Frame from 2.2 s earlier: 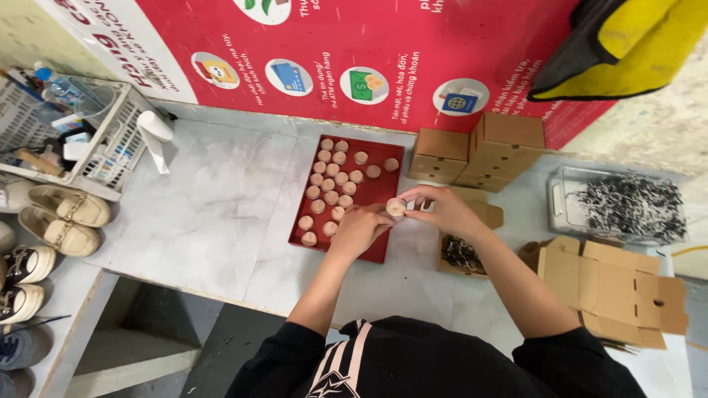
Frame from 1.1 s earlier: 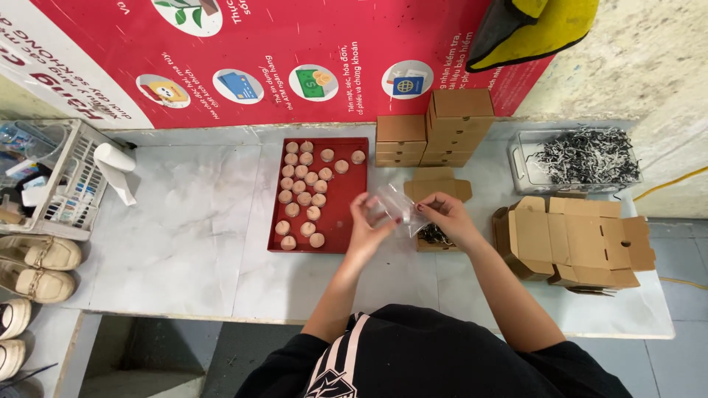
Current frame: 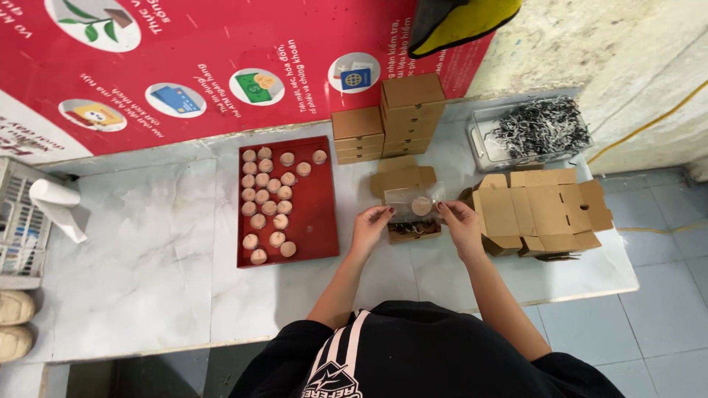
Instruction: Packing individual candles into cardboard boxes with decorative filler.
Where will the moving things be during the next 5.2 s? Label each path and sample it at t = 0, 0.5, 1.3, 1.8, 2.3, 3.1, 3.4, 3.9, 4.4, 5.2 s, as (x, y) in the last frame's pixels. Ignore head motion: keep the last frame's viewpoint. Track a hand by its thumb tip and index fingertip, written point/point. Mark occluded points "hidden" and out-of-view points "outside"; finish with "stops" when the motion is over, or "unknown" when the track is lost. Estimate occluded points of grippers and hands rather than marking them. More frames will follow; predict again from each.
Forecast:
pink tealight candle: (420, 206) (417, 221) (396, 220) (391, 221) (386, 214) hidden hidden hidden hidden hidden
small clear plastic bag: (412, 205) (412, 216) (392, 218) (384, 218) (383, 210) hidden hidden hidden hidden hidden
brown cardboard box with filler: (410, 212) (410, 212) (395, 213) (388, 213) (386, 209) (388, 209) (383, 209) (363, 183) (357, 123) (355, 118)
left hand: (391, 211)/(393, 211) (394, 225)/(382, 220) (388, 242)/(365, 202) (382, 247)/(354, 198) (374, 234)/(349, 194) (372, 226)/(352, 192) (358, 222)/(354, 200) (346, 195)/(330, 179) (346, 134)/(326, 120) (345, 157)/(337, 141)
right hand: (442, 206)/(437, 205) (431, 217)/(437, 217) (424, 208)/(419, 199) (418, 192)/(417, 188) (431, 201)/(417, 187) (409, 222)/(413, 193) (411, 217)/(409, 199) (379, 193)/(386, 173) (399, 152)/(414, 149) (472, 172)/(481, 181)

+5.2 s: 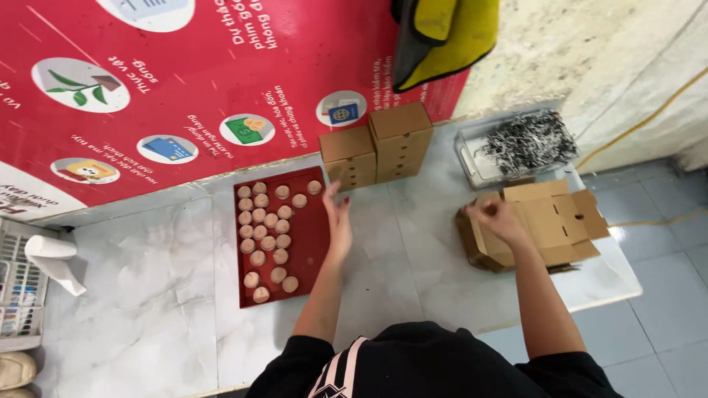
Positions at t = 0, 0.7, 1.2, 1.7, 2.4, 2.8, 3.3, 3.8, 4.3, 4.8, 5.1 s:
foldable brown cardboard box blank: (539, 221) (545, 224) (463, 201) (404, 230) (403, 235) (403, 237) (404, 239) (399, 230) (401, 227) (405, 225) (409, 223)
left hand: (346, 199)/(336, 182) (507, 278)/(477, 220) (429, 244)/(406, 215) (350, 224)/(353, 212) (373, 272)/(360, 256) (395, 277)/(374, 231) (398, 289)/(383, 232) (398, 279)/(382, 235) (398, 270)/(394, 262) (402, 267)/(399, 258) (409, 265)/(400, 238)
right hand: (473, 200)/(482, 208) (496, 212)/(502, 211) (449, 264)/(434, 241) (456, 235)/(467, 199) (444, 246)/(437, 228) (433, 262)/(427, 223) (428, 262)/(417, 221) (419, 239)/(420, 217) (427, 264)/(424, 252) (446, 248)/(441, 229) (527, 164)/(541, 151)

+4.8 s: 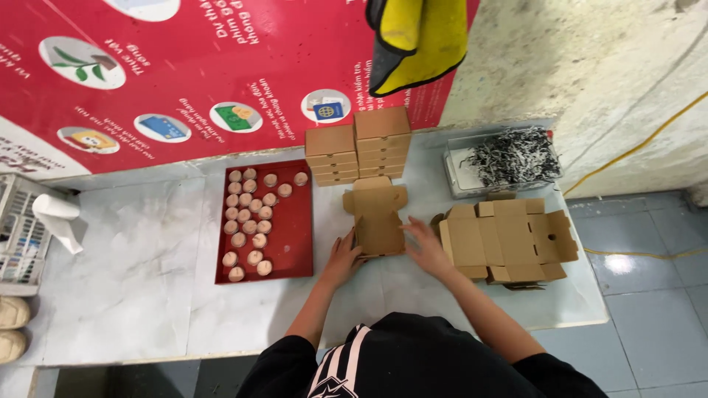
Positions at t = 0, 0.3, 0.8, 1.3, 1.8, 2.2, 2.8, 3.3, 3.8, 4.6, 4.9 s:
clump of black and white shredded paper: hidden hidden hidden hidden hidden (491, 160) (472, 153) (412, 172) (405, 202) (388, 234) (383, 242)
closed brown cardboard box: (382, 126) (382, 126) (382, 126) (382, 126) (382, 126) (382, 126) (382, 126) (363, 136) (357, 132) stops
left hand: (365, 261)/(363, 252) (371, 259)/(365, 232) (419, 205)/(423, 191) (484, 169)/(487, 161) (490, 177)/(491, 156) (482, 157)/(479, 156) (451, 146)/(454, 144) (389, 163)/(393, 162) (392, 191)/(395, 193) (372, 233)/(371, 219) (373, 242)/(372, 233)
right hand: (407, 247)/(403, 228) (499, 174)/(513, 162) (520, 144)/(523, 140) (528, 159)/(536, 138) (511, 158)/(507, 147) (500, 170)/(505, 154) (500, 175)/(499, 161) (502, 170)/(508, 151) (413, 223)/(409, 189) (394, 231)/(392, 224) (385, 234)/(382, 226)

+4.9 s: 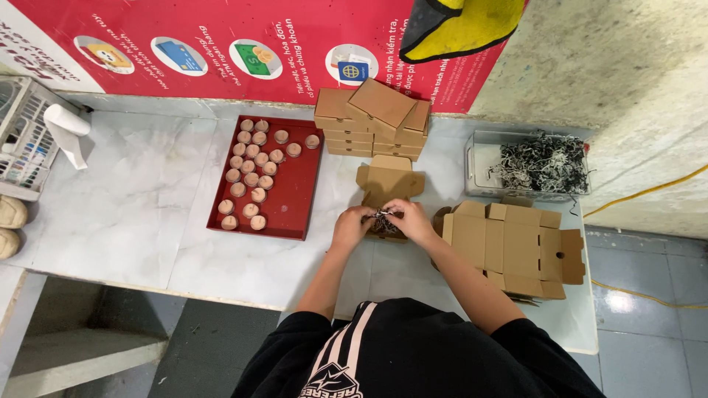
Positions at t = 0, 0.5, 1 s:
left hand: (372, 221)/(373, 212) (390, 242)/(380, 225) (352, 137)/(331, 109)
right hand: (386, 215)/(386, 208) (404, 230)/(393, 227) (378, 153)/(415, 102)

